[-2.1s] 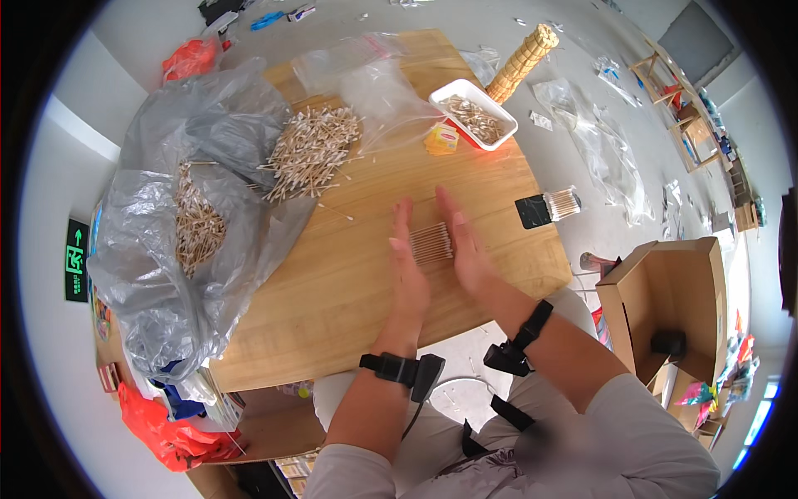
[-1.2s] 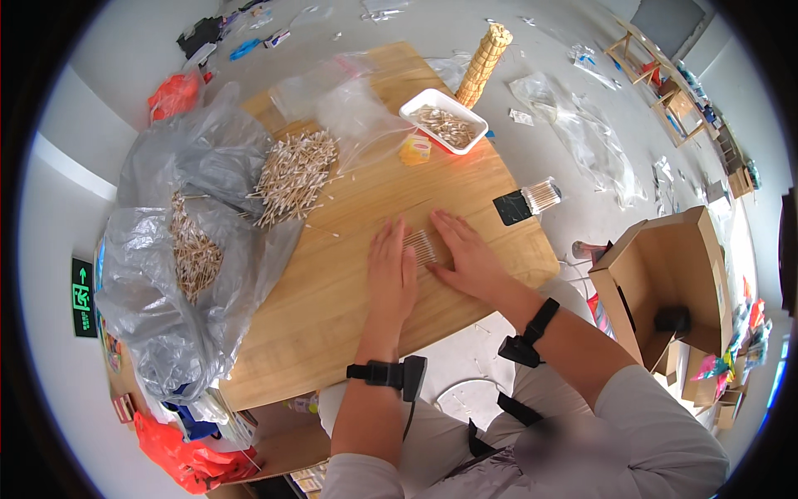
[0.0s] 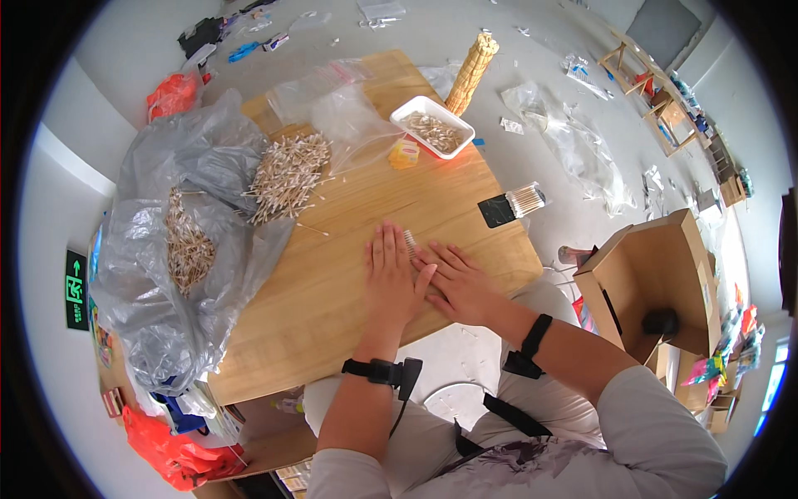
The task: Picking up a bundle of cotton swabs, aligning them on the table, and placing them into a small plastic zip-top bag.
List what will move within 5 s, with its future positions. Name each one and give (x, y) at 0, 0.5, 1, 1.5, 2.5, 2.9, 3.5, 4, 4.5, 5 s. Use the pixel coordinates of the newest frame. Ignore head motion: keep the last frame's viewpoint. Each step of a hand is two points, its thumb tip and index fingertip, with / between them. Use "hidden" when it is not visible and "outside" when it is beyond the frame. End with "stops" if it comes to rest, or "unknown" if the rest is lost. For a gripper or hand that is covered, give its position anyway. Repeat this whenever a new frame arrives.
bundle of cotton swabs: (410, 243) (411, 241) (410, 241) (403, 245) (427, 235) (465, 220) (479, 211) (489, 211) (495, 211) (506, 204)
right hand: (430, 296)/(418, 259) (430, 295)/(415, 255) (429, 292)/(415, 253) (423, 294)/(412, 254) (538, 207)/(521, 207) (516, 189)/(508, 187) (510, 195)/(503, 188) (516, 190)/(503, 186) stops

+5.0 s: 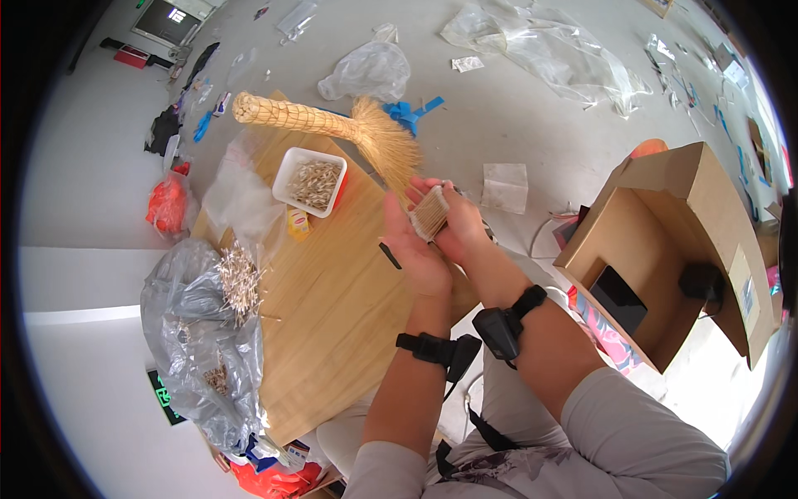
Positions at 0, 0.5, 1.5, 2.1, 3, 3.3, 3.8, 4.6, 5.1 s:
small clear zip-top bag of swabs: (431, 212) (432, 212) (432, 211) (432, 211) (442, 207) (486, 156) outside outside outside
left hand: (380, 236)/(395, 192) (378, 253)/(385, 211) (387, 248)/(390, 211) (390, 264)/(400, 225) (434, 234)/(428, 211) (441, 230)/(417, 207) outside outside outside
right hand: (446, 182)/(426, 180) (448, 182)/(430, 179) (447, 187)/(433, 181) (443, 197)/(436, 187) (458, 182)/(455, 180) (503, 151)/(495, 143) (409, 492)/(392, 471) outside outside

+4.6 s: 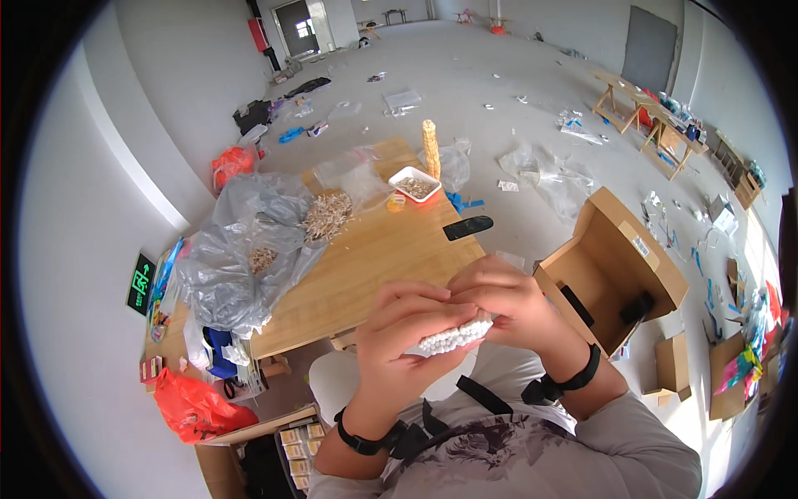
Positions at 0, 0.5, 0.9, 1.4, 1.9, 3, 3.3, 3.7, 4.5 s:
small clear zip-top bag of swabs: (454, 333) (447, 324) (448, 312) (455, 323) (458, 329) (422, 297) (413, 299) stops
left hand: (473, 339)/(467, 309) (466, 344)/(461, 312) (458, 335)/(431, 296) (447, 327)/(435, 302) (446, 329)/(444, 316) (419, 298)/(417, 287) (407, 296)/(408, 294) (399, 293)/(402, 298) (408, 294)/(408, 298)
right hand: (452, 329)/(454, 307) (466, 313)/(463, 282) (466, 332)/(462, 302) (469, 327)/(462, 296) (468, 327)/(468, 313) (432, 292)/(430, 283) (415, 291)/(417, 291) stops

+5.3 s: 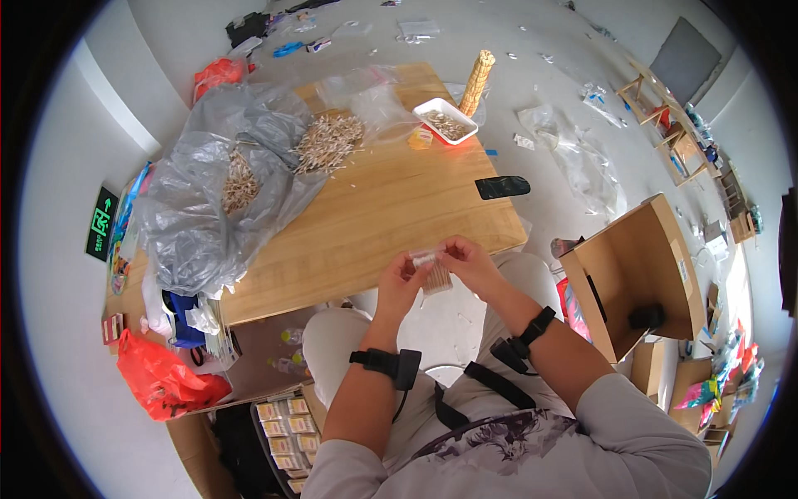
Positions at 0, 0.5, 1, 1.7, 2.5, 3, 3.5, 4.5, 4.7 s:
small clear zip-top bag of swabs: (433, 272) (433, 270) (424, 261) (420, 258) (419, 252) (424, 258) stops
left hand: (429, 264)/(425, 258) (425, 260)/(424, 262) (414, 256)/(415, 257) (413, 250)/(413, 250) (416, 250)/(414, 246) (422, 255)/(420, 244) (403, 247)/(412, 250) (417, 254)/(415, 248) (419, 255)/(417, 251)
right hand: (437, 256)/(435, 251) (438, 258)/(438, 255) (430, 252)/(430, 250) (425, 248)/(427, 249) (427, 273)/(426, 268) (437, 275)/(431, 278) (437, 275)/(433, 276) (432, 249)/(431, 246) (434, 248)/(431, 249)

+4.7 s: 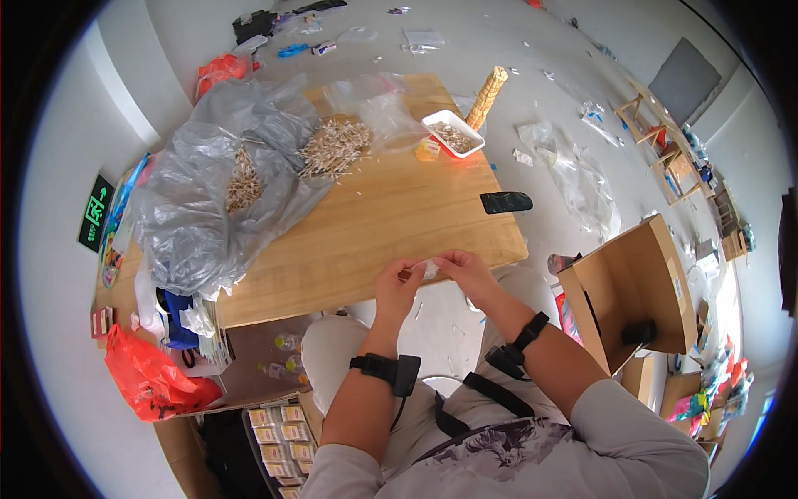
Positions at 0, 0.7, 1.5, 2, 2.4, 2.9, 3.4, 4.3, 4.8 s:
small clear zip-top bag of swabs: (429, 269) (421, 267) (424, 276) (429, 282) (431, 286) (437, 271) (440, 275) (451, 265) (441, 269)
right hand: (436, 260)/(433, 261) (429, 270)/(428, 262) (432, 291)/(431, 284) (434, 295)/(433, 285) (438, 298)/(436, 289) (446, 283)/(445, 273) (449, 279)/(446, 271) (466, 262)/(463, 256) (462, 270)/(461, 257)

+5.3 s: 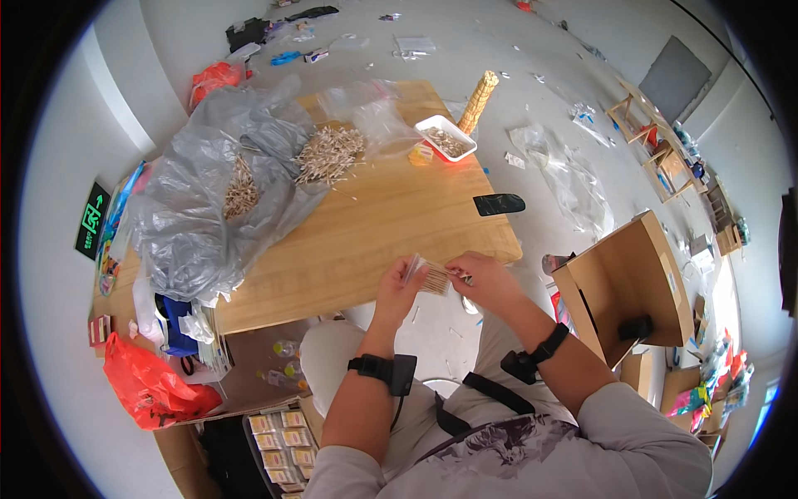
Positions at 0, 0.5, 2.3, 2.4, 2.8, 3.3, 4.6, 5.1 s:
small clear zip-top bag of swabs: (430, 276) (428, 279) (421, 268) (420, 267) (399, 263) (393, 259) (401, 265) (416, 278)
small yellow paper label: (421, 155) (421, 155) (421, 155) (421, 155) (421, 155) (423, 158) (580, 235) hidden
left hand: (424, 267)/(423, 263) (424, 269)/(423, 266) (422, 269)/(422, 260) (422, 271)/(423, 260) (401, 261)/(403, 251) (392, 259)/(392, 249) (413, 269)/(410, 258) (421, 289)/(414, 272)
right hand: (453, 279)/(451, 270) (449, 280)/(448, 273) (441, 277)/(437, 277) (440, 276)/(435, 277) (443, 239)/(441, 237) (436, 171)/(434, 158) (571, 235)/(552, 251) unknown

